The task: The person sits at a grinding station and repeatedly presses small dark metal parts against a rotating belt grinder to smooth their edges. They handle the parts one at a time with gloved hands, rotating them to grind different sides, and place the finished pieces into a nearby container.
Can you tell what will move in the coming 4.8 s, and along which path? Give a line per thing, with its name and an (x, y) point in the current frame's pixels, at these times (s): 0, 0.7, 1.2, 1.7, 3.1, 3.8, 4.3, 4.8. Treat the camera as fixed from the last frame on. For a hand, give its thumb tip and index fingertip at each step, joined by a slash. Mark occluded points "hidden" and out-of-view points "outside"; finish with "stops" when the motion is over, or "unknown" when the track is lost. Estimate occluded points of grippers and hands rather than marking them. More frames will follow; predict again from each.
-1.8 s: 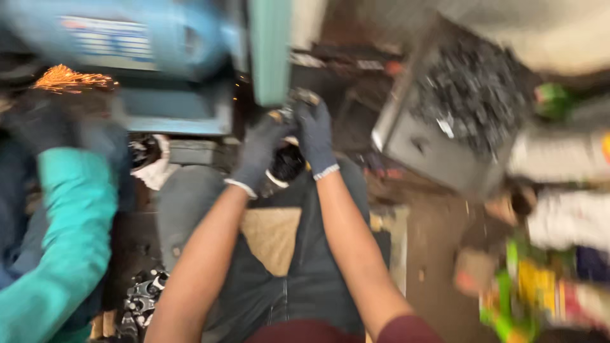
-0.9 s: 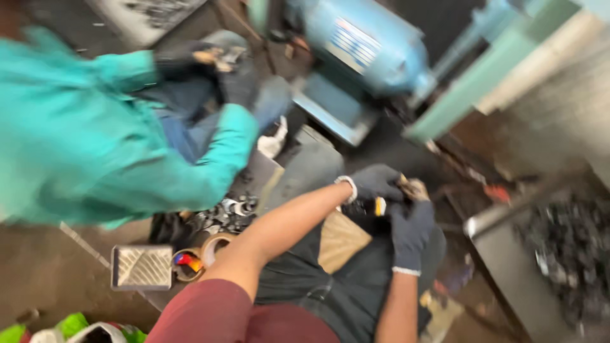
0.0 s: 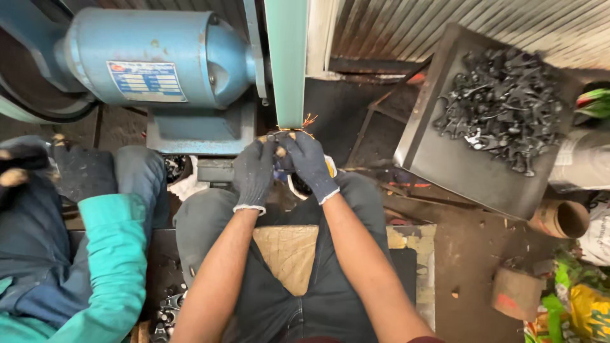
small dark metal fork part: (283, 135) (290, 146) (322, 145) (295, 148) (286, 139) (298, 138) (292, 160) (300, 163)
left hand: (275, 142)/(271, 148) (284, 146)/(277, 154) (314, 150)/(308, 155) (291, 148)/(289, 157) (279, 147)/(276, 153) (299, 140)/(298, 149) (296, 147)/(295, 145) (296, 155)/(304, 155)
right hand: (289, 140)/(289, 141) (297, 153)/(291, 149) (328, 146)/(325, 141) (300, 151)/(301, 148) (289, 147)/(290, 143) (311, 131)/(308, 134) (298, 163)/(297, 134) (306, 175)/(301, 149)

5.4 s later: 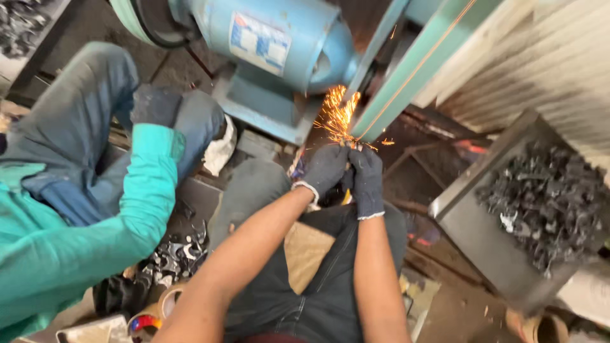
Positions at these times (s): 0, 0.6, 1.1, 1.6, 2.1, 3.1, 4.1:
small dark metal fork part: (352, 146) (348, 147) (344, 152) (351, 158) (372, 144) hidden hidden
left hand: (348, 142)/(346, 151) (344, 144)/(335, 150) (337, 152)/(336, 159) (344, 160)/(340, 161) (354, 161)/(353, 164) (356, 234)/(360, 221) (346, 192)/(346, 168)
right hand: (351, 152)/(345, 144) (341, 155)/(342, 140) (337, 163)/(334, 150) (344, 172)/(350, 153) (369, 150)/(373, 141) (492, 169)/(506, 169) (355, 191)/(351, 182)

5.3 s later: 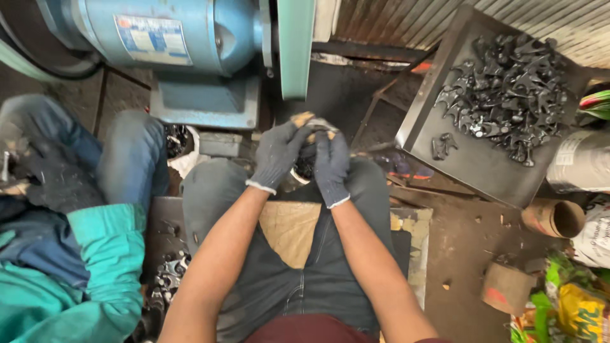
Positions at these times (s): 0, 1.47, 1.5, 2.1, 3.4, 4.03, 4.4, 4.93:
small dark metal fork part: (319, 125) (297, 113) (298, 113) (302, 123) (301, 114) (316, 111) (301, 131) (297, 109)
left hand: (309, 127)/(303, 126) (296, 114)/(292, 124) (298, 114)/(293, 125) (297, 130)/(292, 124) (297, 119)/(291, 128) (307, 118)/(308, 113) (299, 129)/(301, 129) (286, 115)/(290, 122)
right hand: (319, 133)/(317, 126) (306, 122)/(304, 123) (307, 123)/(304, 123) (301, 134)/(314, 140) (311, 117)/(307, 117) (320, 120)/(322, 106) (297, 142)/(293, 122) (289, 116)/(285, 116)

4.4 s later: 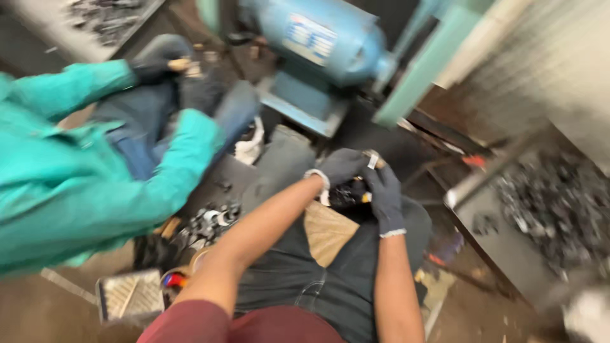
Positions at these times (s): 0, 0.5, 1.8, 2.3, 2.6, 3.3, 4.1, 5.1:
small dark metal fork part: (373, 160) (370, 144) (372, 151) (378, 153) (388, 155) hidden hidden hidden
small dark metal fork part: (490, 223) (490, 223) (490, 223) (490, 223) (490, 223) (504, 218) (387, 170) (394, 149)
left hand: (372, 158)/(371, 160) (359, 145)/(358, 153) (367, 148)/(364, 156) (371, 154)/(361, 160) (374, 156)/(364, 161) (375, 174)/(369, 168) (379, 178)/(383, 158) (390, 149)/(382, 153)
right hand: (367, 167)/(370, 150) (363, 146)/(358, 145) (364, 160)/(367, 147) (369, 166)/(381, 147) (386, 155)/(393, 149) (483, 217)/(501, 215) (384, 176)/(385, 172) (396, 158)/(393, 157)

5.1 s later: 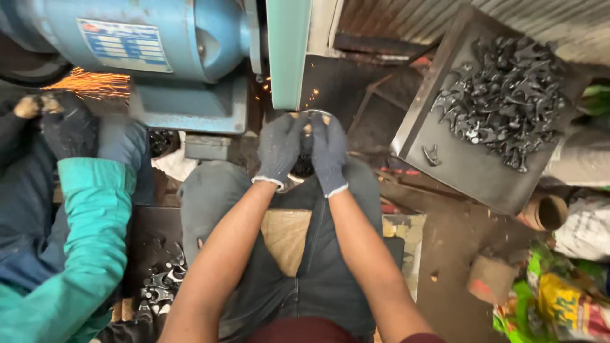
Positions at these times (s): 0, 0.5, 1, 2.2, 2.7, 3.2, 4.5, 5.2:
small dark metal fork part: (311, 114) (283, 114) (309, 133) (301, 122) (291, 135) (275, 107) (289, 144) (281, 110)
left hand: (304, 118)/(300, 123) (279, 118)/(272, 129) (302, 136)/(287, 141) (283, 130)/(284, 125) (265, 136)/(263, 133) (271, 114)/(264, 123) (283, 141)/(282, 147) (272, 114)/(278, 123)
right hand: (318, 120)/(316, 118) (293, 121)/(288, 117) (310, 141)/(309, 132) (273, 138)/(273, 123) (286, 138)/(285, 120) (286, 114)/(282, 120) (286, 156)/(282, 131) (279, 116)/(274, 111)

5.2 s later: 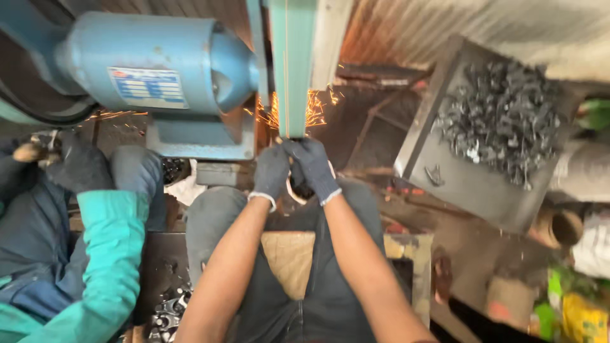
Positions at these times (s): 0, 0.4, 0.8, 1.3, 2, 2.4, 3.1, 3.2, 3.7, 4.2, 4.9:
small dark metal fork part: (290, 141) (296, 153) (293, 142) (293, 144) (316, 140) (315, 128) hidden hidden hidden hidden hidden
small dark metal fork part: (434, 176) (434, 176) (434, 176) (434, 176) (434, 176) (434, 176) (434, 157) (389, 159) (300, 160) (298, 144) (298, 152)
left hand: (282, 144)/(287, 152) (290, 159)/(290, 158) (288, 144)/(282, 150) (286, 151)/(291, 154) (300, 152)/(301, 157) (309, 154)/(315, 148) (333, 192)/(332, 183) (333, 193)/(332, 179) (290, 157)/(278, 165) (295, 146)/(290, 156) (295, 152)/(293, 155)
right hand: (288, 146)/(283, 141) (295, 168)/(292, 147) (290, 161)/(288, 143) (290, 152)/(285, 145) (314, 144)/(318, 131) (318, 126)/(317, 117) (414, 164)/(427, 152) (377, 169)/(385, 155) (303, 158)/(297, 155) (307, 150)/(305, 148) (305, 155)/(306, 153)

